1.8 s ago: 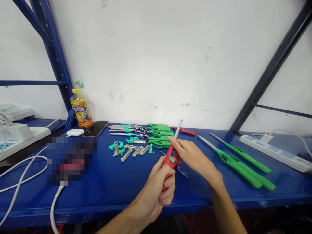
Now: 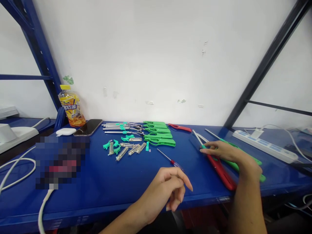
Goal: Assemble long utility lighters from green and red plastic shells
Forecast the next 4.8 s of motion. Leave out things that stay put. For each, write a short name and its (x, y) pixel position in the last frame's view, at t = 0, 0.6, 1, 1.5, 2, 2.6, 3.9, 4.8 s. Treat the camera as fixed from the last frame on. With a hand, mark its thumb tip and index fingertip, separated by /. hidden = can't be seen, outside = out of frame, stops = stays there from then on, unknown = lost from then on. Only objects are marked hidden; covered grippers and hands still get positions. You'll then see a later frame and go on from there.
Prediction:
assembled red utility lighter: (216, 164) (216, 163) (223, 160) (227, 161) stops
red plastic shell half: (180, 129) (180, 129) (180, 129) (176, 128) (181, 132) (185, 129) (143, 172) (140, 171)
red plastic shell half: (180, 127) (180, 127) (180, 127) (176, 126) (181, 130) (185, 127) (142, 169) (140, 167)
right hand: (199, 150)/(201, 149) (205, 159)/(203, 154) (212, 153)/(209, 150) (177, 132)/(177, 127) (182, 134)/(181, 132) (182, 131)/(183, 129) (143, 175)/(145, 166) (143, 168)/(142, 166)

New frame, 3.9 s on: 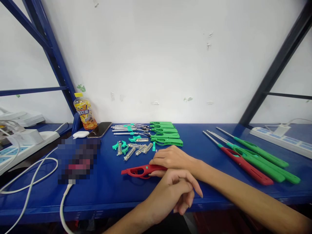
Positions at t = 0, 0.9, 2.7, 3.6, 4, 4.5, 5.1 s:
red plastic shell half: (148, 172) (146, 171) (156, 174) (156, 174) (156, 174) (156, 178) (156, 178)
red plastic shell half: (148, 169) (146, 167) hidden (190, 135) stops
metal nozzle tube with teal collar and wires: hidden hidden hidden (131, 156) (128, 170) (126, 170) (126, 172)
right hand: (150, 174)/(152, 166) (149, 168)/(149, 166) unknown

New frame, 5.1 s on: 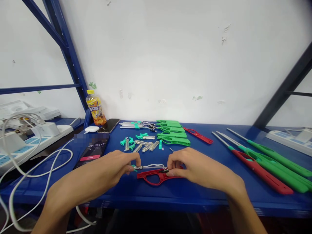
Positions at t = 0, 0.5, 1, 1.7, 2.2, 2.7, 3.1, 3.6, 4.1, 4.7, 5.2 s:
red plastic shell half: (162, 175) (163, 176) (172, 177) (176, 174) stops
metal nozzle tube with teal collar and wires: (134, 167) (137, 174) (147, 172) (148, 170) (149, 173) (148, 162) (150, 158) (154, 158) (157, 161) (159, 156) (151, 150)
left hand: (130, 168)/(139, 167) (132, 171)/(139, 177) (144, 168)/(152, 172) (140, 170)/(155, 170) (148, 173)/(153, 176) (145, 163)/(153, 166) (148, 159)/(155, 162) (149, 159)/(158, 163) (153, 162)/(163, 164) (156, 158)/(164, 161) (149, 155)/(161, 146)
right hand: (169, 172)/(171, 177) (169, 178)/(173, 180) (181, 183)/(184, 182) (184, 183)/(188, 180) (184, 183)/(187, 180) (172, 172)/(166, 155) (163, 159)/(160, 160) (168, 154)/(163, 161) (169, 159)/(165, 164) (173, 155)/(168, 161) (167, 168)/(160, 151)

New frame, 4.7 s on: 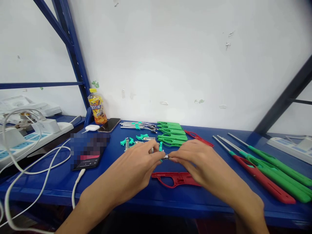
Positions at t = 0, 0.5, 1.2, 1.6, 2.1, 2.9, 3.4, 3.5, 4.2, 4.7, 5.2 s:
red plastic shell half: (177, 179) (177, 179) (169, 183) (171, 184) (171, 184) (171, 185) (178, 182) stops
metal nozzle tube with teal collar and wires: (160, 159) (152, 152) (143, 181) (144, 178) (146, 176) (145, 177) (148, 178) stops
left hand: (157, 160)/(165, 164) (150, 157)/(163, 147) (152, 180)/(162, 177) (151, 176)/(163, 177) (147, 175)/(162, 176) (145, 176)/(162, 173) stops
right hand: (174, 158)/(168, 164) (168, 171)/(160, 153) (175, 178)/(153, 176) (174, 180)/(154, 174) (170, 179)/(158, 176) (170, 178)/(159, 177) (187, 170)/(177, 166) (188, 174)/(182, 173) (185, 171)/(180, 171) (185, 183)/(182, 184) (185, 182)/(182, 184)

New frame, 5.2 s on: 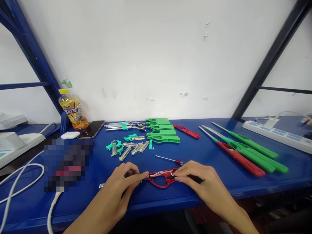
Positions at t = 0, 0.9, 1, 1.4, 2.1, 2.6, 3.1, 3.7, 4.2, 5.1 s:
metal nozzle tube with teal collar and wires: (139, 180) (137, 178) (136, 177) (135, 178) (134, 177) (136, 177) (137, 177) (137, 177) (137, 178) (137, 180)
left hand: (136, 178)/(151, 171) (131, 181)/(154, 172) (131, 183)/(155, 173) (128, 184)/(154, 171) (136, 182)/(153, 170) (149, 172)/(152, 177) (144, 172)/(149, 175) (146, 175)/(151, 178) (157, 172)/(161, 170) (157, 176)/(162, 177)

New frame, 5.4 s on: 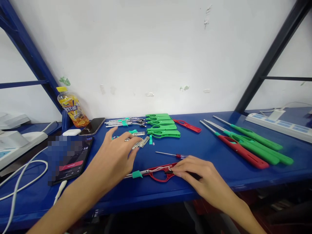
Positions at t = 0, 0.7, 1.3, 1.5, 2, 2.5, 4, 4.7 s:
teal plastic trigger: (151, 140) (150, 140) (160, 165) (166, 177) (162, 176) (160, 171) (162, 170) (163, 169)
left hand: (138, 145)/(143, 141) (150, 136)/(152, 136) (161, 181)/(172, 174) (164, 177)/(171, 172) (153, 171)/(156, 176) (150, 168)/(152, 173) (152, 166)/(155, 168) (148, 164)/(154, 170)

